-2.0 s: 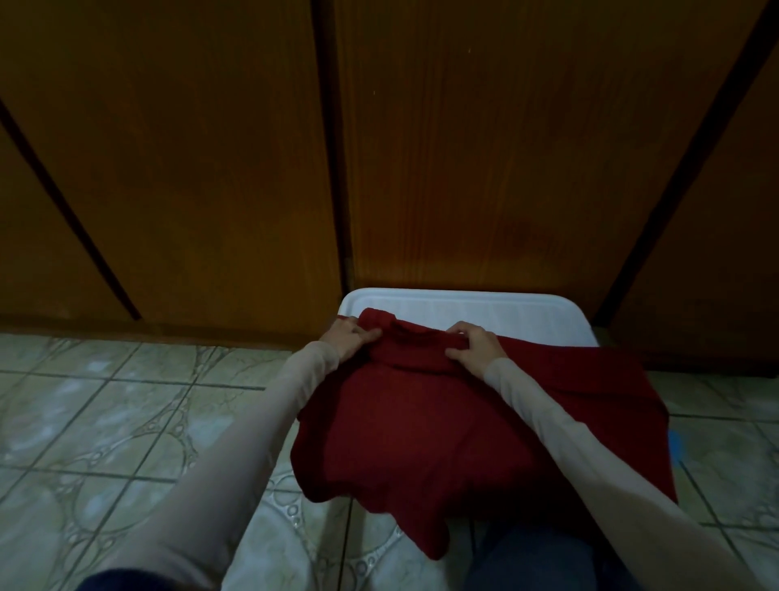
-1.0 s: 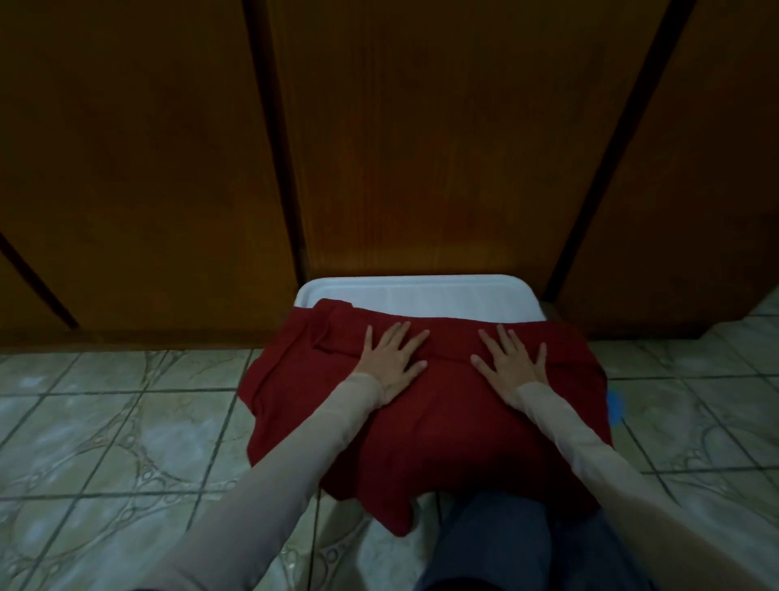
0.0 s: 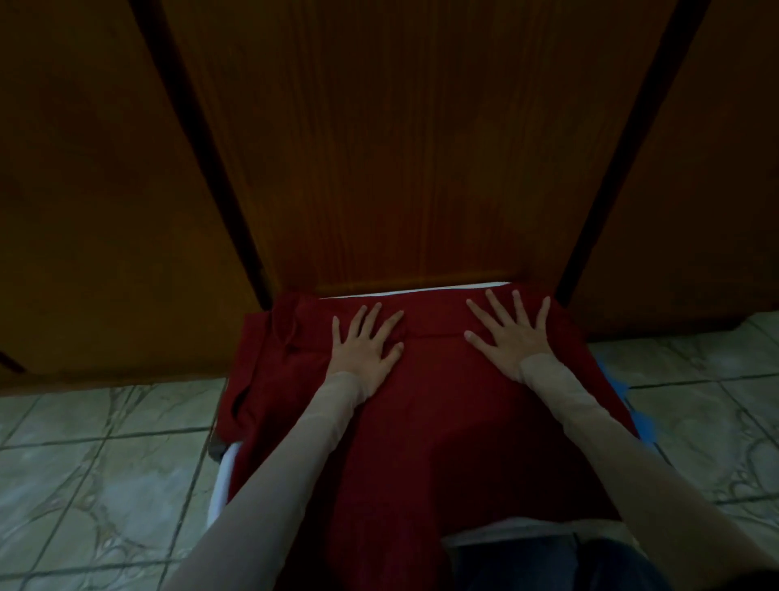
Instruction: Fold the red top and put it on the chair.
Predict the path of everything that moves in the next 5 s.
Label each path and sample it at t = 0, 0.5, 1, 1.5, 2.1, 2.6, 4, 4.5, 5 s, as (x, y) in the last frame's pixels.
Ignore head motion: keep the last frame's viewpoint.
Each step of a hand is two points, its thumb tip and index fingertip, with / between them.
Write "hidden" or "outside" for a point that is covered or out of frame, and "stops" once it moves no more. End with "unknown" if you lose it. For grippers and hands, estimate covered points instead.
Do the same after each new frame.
red polo top: (420, 402) (426, 396) (399, 397) (400, 409) (419, 368) (420, 350) (423, 353) (404, 353) (407, 357)
left hand: (400, 340)/(399, 306) (401, 336)/(398, 302) (469, 440)/(461, 378) (468, 527)/(489, 429) (407, 375)/(421, 364) (405, 327)/(392, 328) (505, 388)/(508, 383) (490, 386)/(491, 349) (410, 365)/(407, 329)
right hand: (465, 331)/(470, 296) (494, 333)/(504, 301) (513, 451)/(492, 401) (556, 505)/(523, 432) (613, 374)/(602, 369) (633, 320)/(628, 322) (667, 344)/(674, 350) (572, 349)/(572, 326) (441, 407)/(438, 356)

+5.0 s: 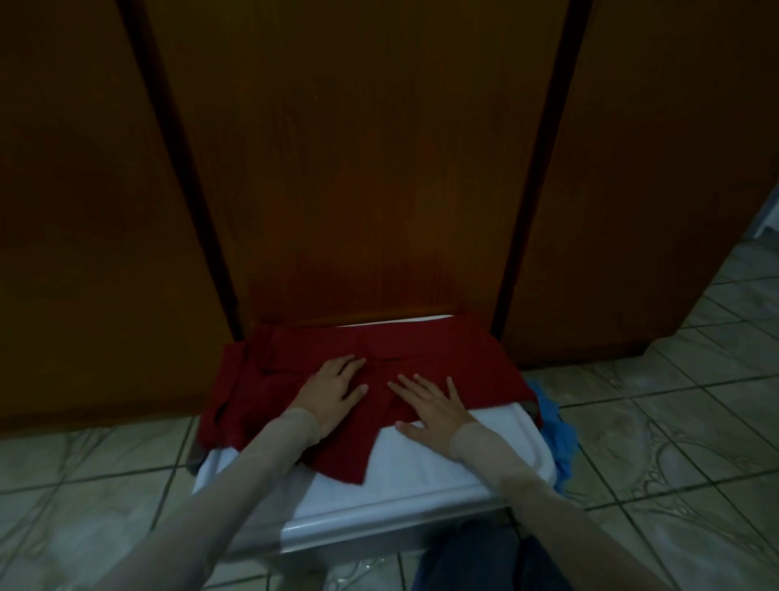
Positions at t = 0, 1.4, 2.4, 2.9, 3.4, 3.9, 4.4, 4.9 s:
red polo top: (365, 375) (385, 372) (375, 375) stops
left hand: (368, 381)/(365, 352) (256, 378)/(270, 359) (269, 391)/(295, 378) (265, 384)/(291, 373) (314, 391)/(315, 362) (304, 393)/(306, 363) (317, 384)/(304, 353) (298, 379)/(263, 356)
right hand: (395, 417)/(392, 374) (327, 359)/(326, 356) (381, 393)/(365, 379) (378, 368)/(374, 355) (336, 395)/(331, 363) (390, 395)/(391, 363) (436, 385)/(442, 354) (405, 384)/(410, 355)

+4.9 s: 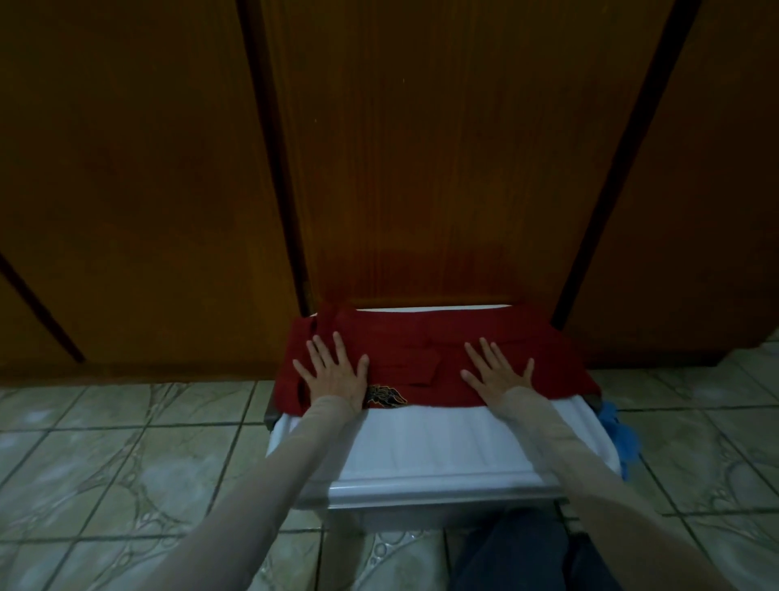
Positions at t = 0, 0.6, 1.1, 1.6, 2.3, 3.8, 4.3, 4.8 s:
red polo top: (432, 358) (426, 362) (427, 369) (419, 375) (412, 363) (408, 368) (400, 363) (368, 365)
left hand: (363, 354)/(330, 330) (509, 397)/(506, 365) (524, 417)/(533, 391) (571, 414)/(588, 417) (458, 334)/(463, 356) (458, 337)/(442, 336) (376, 320)/(363, 320) (299, 338)/(284, 334)
right hand: (464, 368)/(469, 341) (562, 387)/(561, 348) (607, 405)/(600, 429) (607, 410)/(583, 424) (490, 423)/(462, 421) (536, 391)/(524, 388) (465, 370)/(464, 339) (407, 376)/(403, 351)

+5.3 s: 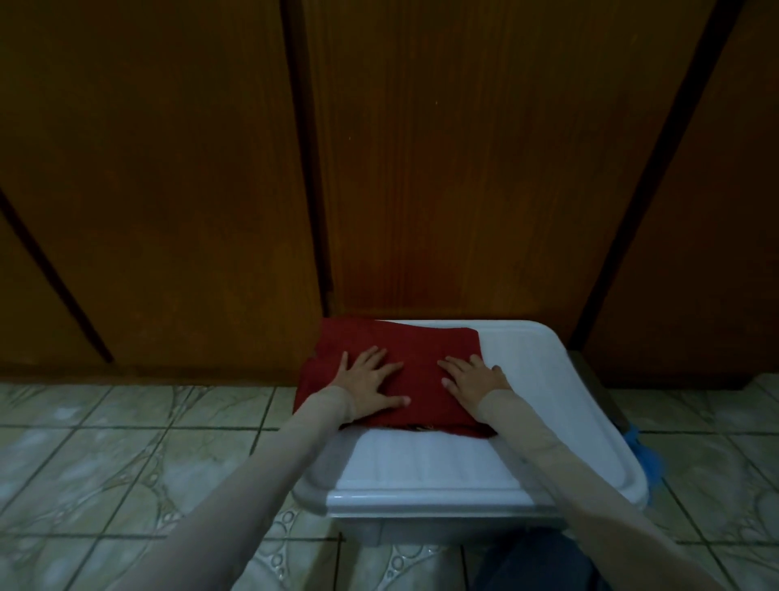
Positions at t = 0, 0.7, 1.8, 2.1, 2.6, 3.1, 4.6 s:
red polo top: (399, 374) (456, 390) (464, 376) (456, 394) (461, 394) (456, 395) (475, 383)
left hand: (410, 399)/(402, 357) (415, 392)/(416, 344) (403, 362)/(405, 366) (391, 367)/(389, 389) (405, 351)/(395, 334) (447, 376)/(436, 352) (399, 374)/(418, 370)
right hand: (444, 376)/(439, 356) (507, 412)/(514, 403) (518, 373)/(510, 374) (522, 366)/(522, 387) (509, 358)/(516, 345) (457, 379)/(465, 352) (539, 411)/(523, 393)

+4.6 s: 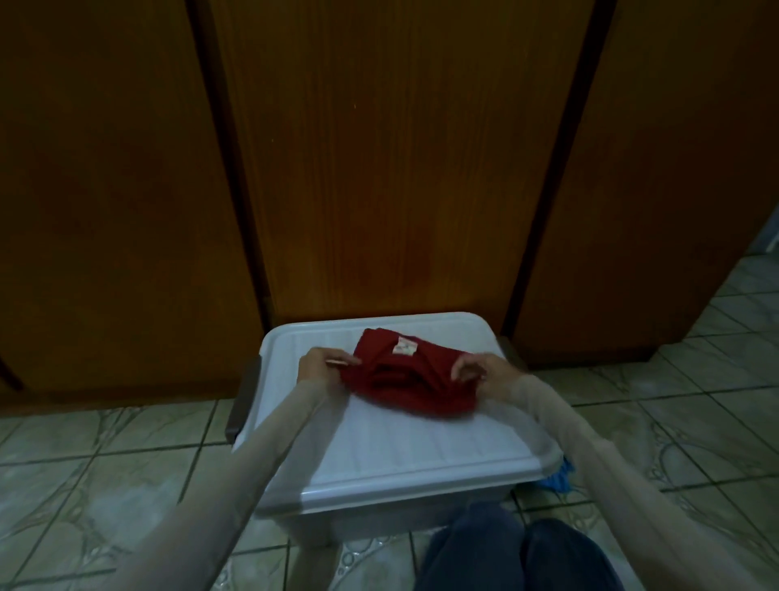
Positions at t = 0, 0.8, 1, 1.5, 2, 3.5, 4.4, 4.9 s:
red polo top: (410, 373) (398, 396) (391, 397) (389, 393) (399, 394) (392, 381) (390, 377) (393, 383)
left hand: (337, 371)/(356, 365) (334, 359)/(320, 341) (342, 360)/(332, 379) (342, 372)/(336, 354) (354, 369)/(325, 369) (342, 344)/(328, 357) (361, 357)/(339, 339) (365, 356)/(341, 341)
right hand: (468, 393)/(452, 377) (446, 366)/(455, 395) (444, 364)/(444, 363) (417, 353)/(436, 372) (426, 367)/(442, 378) (434, 353)/(447, 342) (423, 351)/(453, 339) (426, 355)/(454, 342)

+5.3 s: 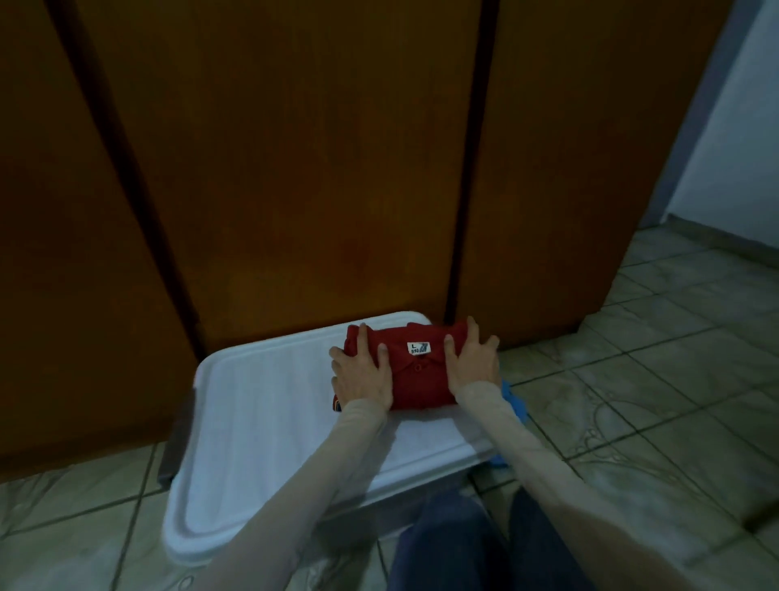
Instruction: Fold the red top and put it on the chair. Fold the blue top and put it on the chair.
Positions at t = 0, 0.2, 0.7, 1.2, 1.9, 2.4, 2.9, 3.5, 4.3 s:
red polo top: (414, 367) (517, 336) outside outside outside outside outside hidden hidden
blue top: (515, 412) (515, 412) (515, 412) (515, 412) (515, 412) (515, 412) (515, 412) (515, 412) (519, 390)
left hand: (380, 340)/(359, 323) (473, 308)/(454, 283) outside outside outside outside (620, 326)/(602, 316) (501, 375)/(497, 371) (521, 375)/(510, 357)
right hand: (450, 331)/(474, 313) (556, 304)/(579, 282) outside outside outside outside (765, 322)/(764, 309) (549, 405)/(548, 398) (570, 338)/(569, 330)

